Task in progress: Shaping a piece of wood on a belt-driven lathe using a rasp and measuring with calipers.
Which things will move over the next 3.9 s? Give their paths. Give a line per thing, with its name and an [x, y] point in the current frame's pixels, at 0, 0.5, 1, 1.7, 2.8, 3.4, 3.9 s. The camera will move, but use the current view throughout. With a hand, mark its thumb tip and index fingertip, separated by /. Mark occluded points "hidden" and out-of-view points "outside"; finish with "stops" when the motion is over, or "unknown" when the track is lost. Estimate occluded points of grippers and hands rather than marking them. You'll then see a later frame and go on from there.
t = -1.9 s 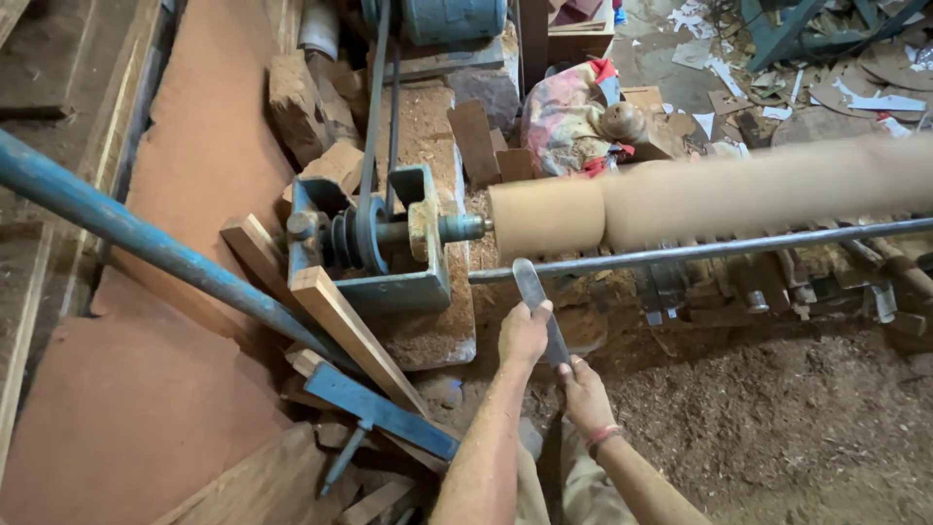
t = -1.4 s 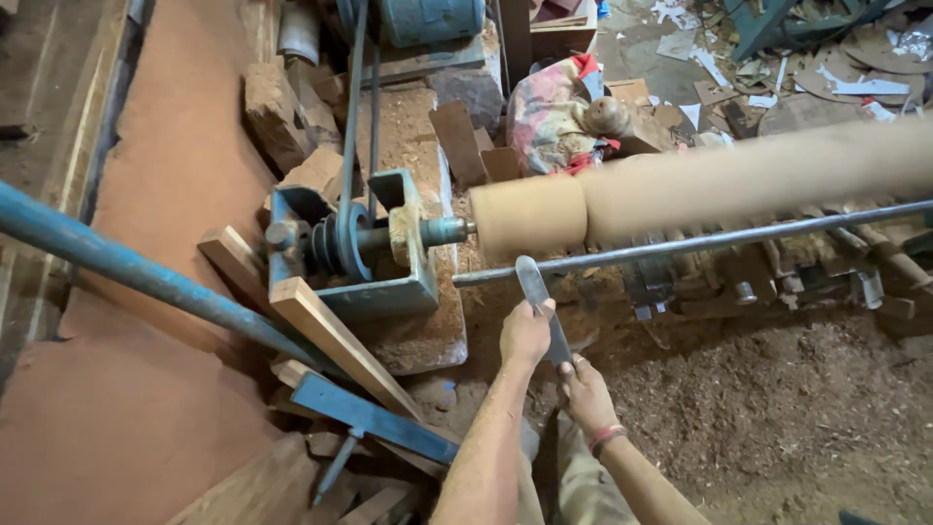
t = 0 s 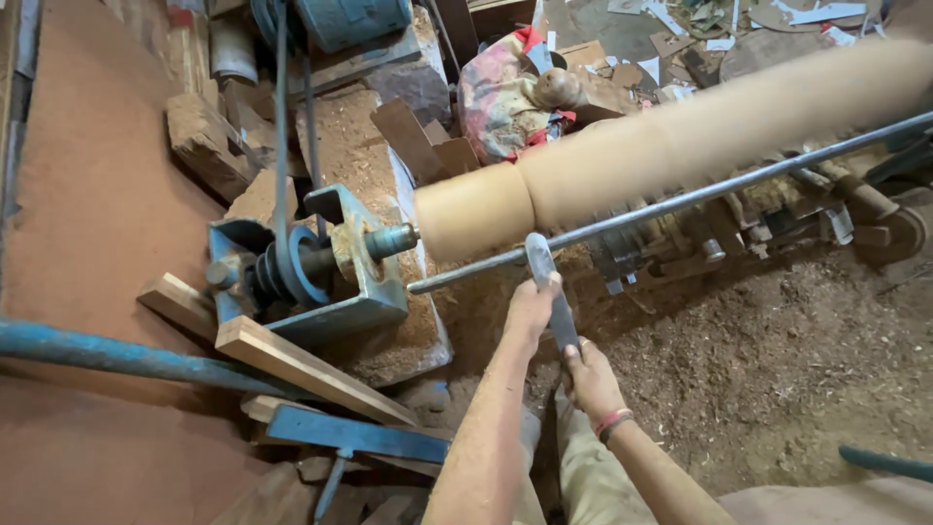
wide flat round-nosed steel chisel: [555, 296] [525, 306] [508, 306] [496, 309] [514, 301] [535, 299] [538, 300]
left hand: [562, 279]/[556, 298] [497, 255]/[529, 281] [474, 259]/[510, 285] [466, 259]/[501, 290] [509, 276]/[507, 275] [532, 272]/[522, 279] [535, 273]/[525, 279]
right hand: [567, 348]/[562, 356] [541, 352]/[536, 358] [527, 354]/[523, 357] [512, 354]/[508, 364] [531, 353]/[530, 359] [548, 349]/[544, 357] [549, 350]/[545, 351]

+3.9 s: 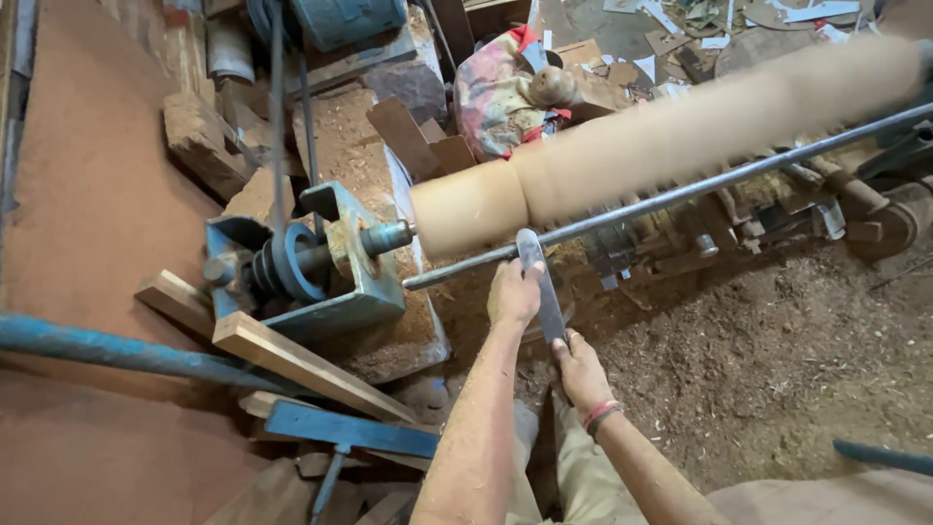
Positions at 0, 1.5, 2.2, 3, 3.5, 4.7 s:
left hand: [540, 265]/[530, 272] [518, 273]/[517, 283] [539, 268]/[534, 279] [549, 263]/[541, 274] [542, 269]/[536, 279] [527, 263]/[526, 271]
right hand: [555, 341]/[551, 342] [550, 346]/[548, 346] [569, 343]/[570, 339] [570, 338]/[567, 347] [562, 348]/[558, 350] [556, 335]/[554, 343]

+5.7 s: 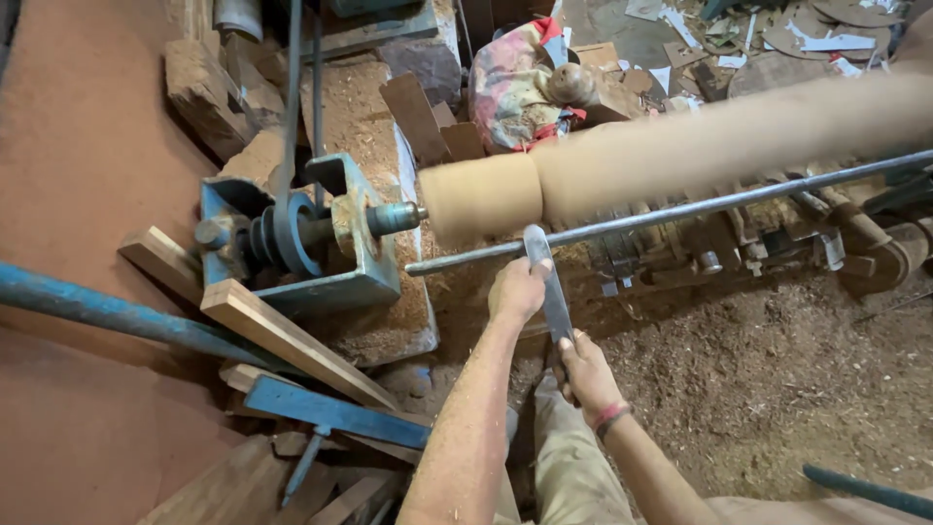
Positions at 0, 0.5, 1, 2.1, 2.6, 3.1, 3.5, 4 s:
wide flat round-nosed steel chisel: [550, 287] [554, 291] [555, 290] [543, 292] [533, 293] [525, 296] stops
left hand: [547, 262]/[539, 271] [549, 261]/[540, 273] [552, 261]/[545, 270] [540, 268]/[533, 279] [531, 272]/[523, 284] [512, 271]/[509, 281] stops

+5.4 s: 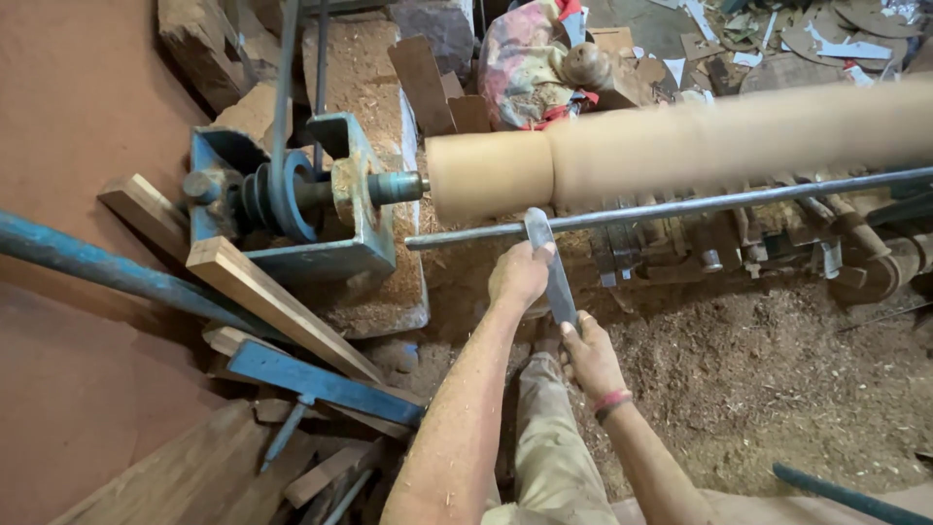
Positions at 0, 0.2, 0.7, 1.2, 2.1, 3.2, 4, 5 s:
wide flat round-nosed steel chisel: [554, 271] [555, 269] [560, 271] [555, 305] [599, 283] [558, 261] stops
narrow steel turning chisel: hidden hidden hidden hidden hidden hidden [645, 266] [530, 333]
left hand: [549, 245]/[542, 254] [551, 245]/[545, 254] [560, 245]/[551, 254] [548, 276]/[538, 287] [472, 466]/[464, 431] [465, 469]/[458, 431] [456, 477]/[453, 441] [534, 327]/[533, 327]
right hand: [562, 324]/[561, 324] [563, 324]/[561, 326] [563, 323]/[560, 327] [566, 355]/[563, 354] [594, 306]/[603, 315] [612, 372]/[616, 367] [636, 261]/[644, 259] [527, 374]/[522, 363]

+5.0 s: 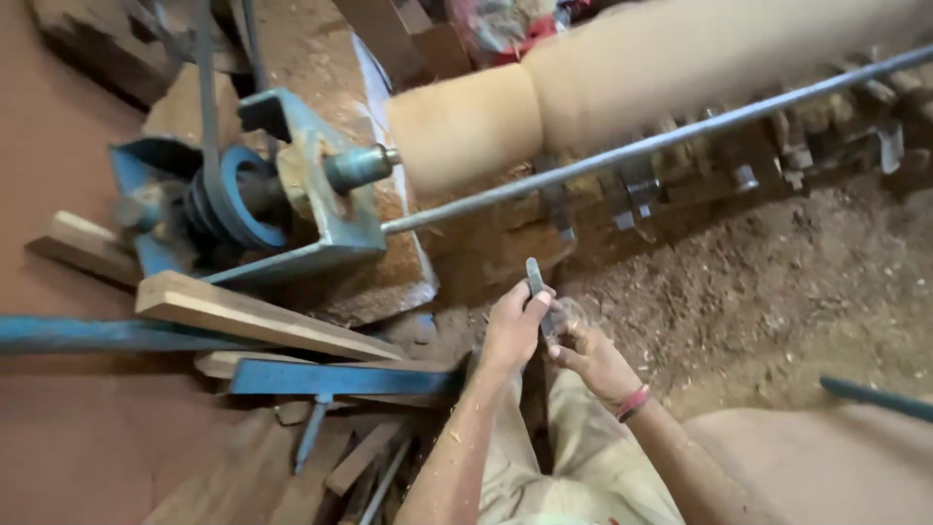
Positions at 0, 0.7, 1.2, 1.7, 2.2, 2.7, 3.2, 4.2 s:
narrow steel turning chisel: [542, 302] [507, 231] [515, 225] [523, 222] [529, 216] [537, 212] [544, 208] [518, 212]
left hand: [545, 296]/[545, 294] [507, 226]/[526, 226] [511, 214]/[531, 227] [521, 210]/[537, 224] [528, 203]/[542, 218] [537, 197]/[552, 214] [545, 192]/[559, 211] [515, 198]/[532, 211]
right hand: [547, 348]/[540, 335] [509, 249]/[500, 237] [519, 242]/[510, 234] [527, 236]/[514, 231] [532, 233]/[518, 227] [539, 229]/[527, 221] [546, 223]/[535, 211] [533, 220]/[513, 216]

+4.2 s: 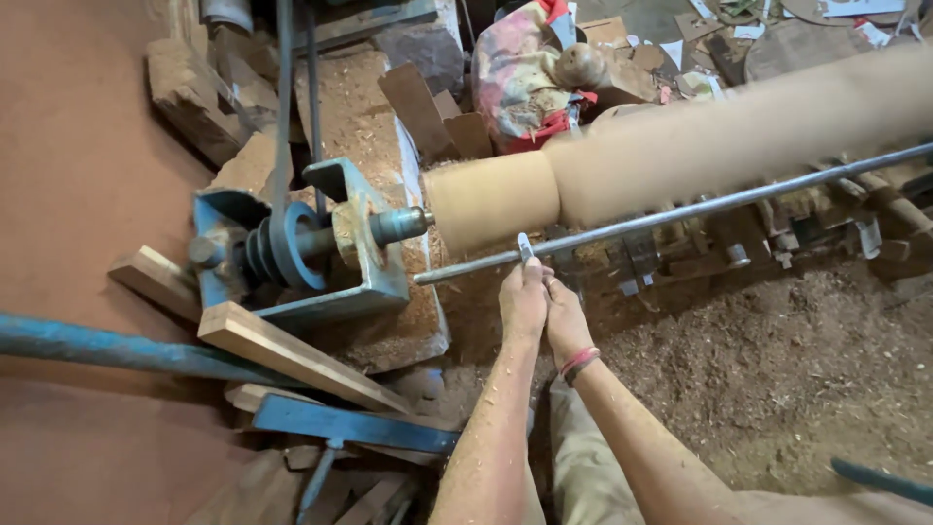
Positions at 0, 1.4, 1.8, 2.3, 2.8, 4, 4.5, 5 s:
left hand: [533, 262]/[546, 275] [517, 263]/[532, 282] [521, 260]/[535, 283] [526, 257]/[537, 277] [535, 254]/[546, 274] [548, 247]/[554, 269] [552, 246]/[559, 273] [545, 242]/[558, 270]
right hand: [547, 282]/[529, 278] [525, 288]/[513, 277] [528, 286]/[517, 275] [533, 283]/[520, 274] [539, 278]/[524, 267] [550, 273]/[539, 263] [553, 271]/[542, 258] [552, 261]/[539, 266]

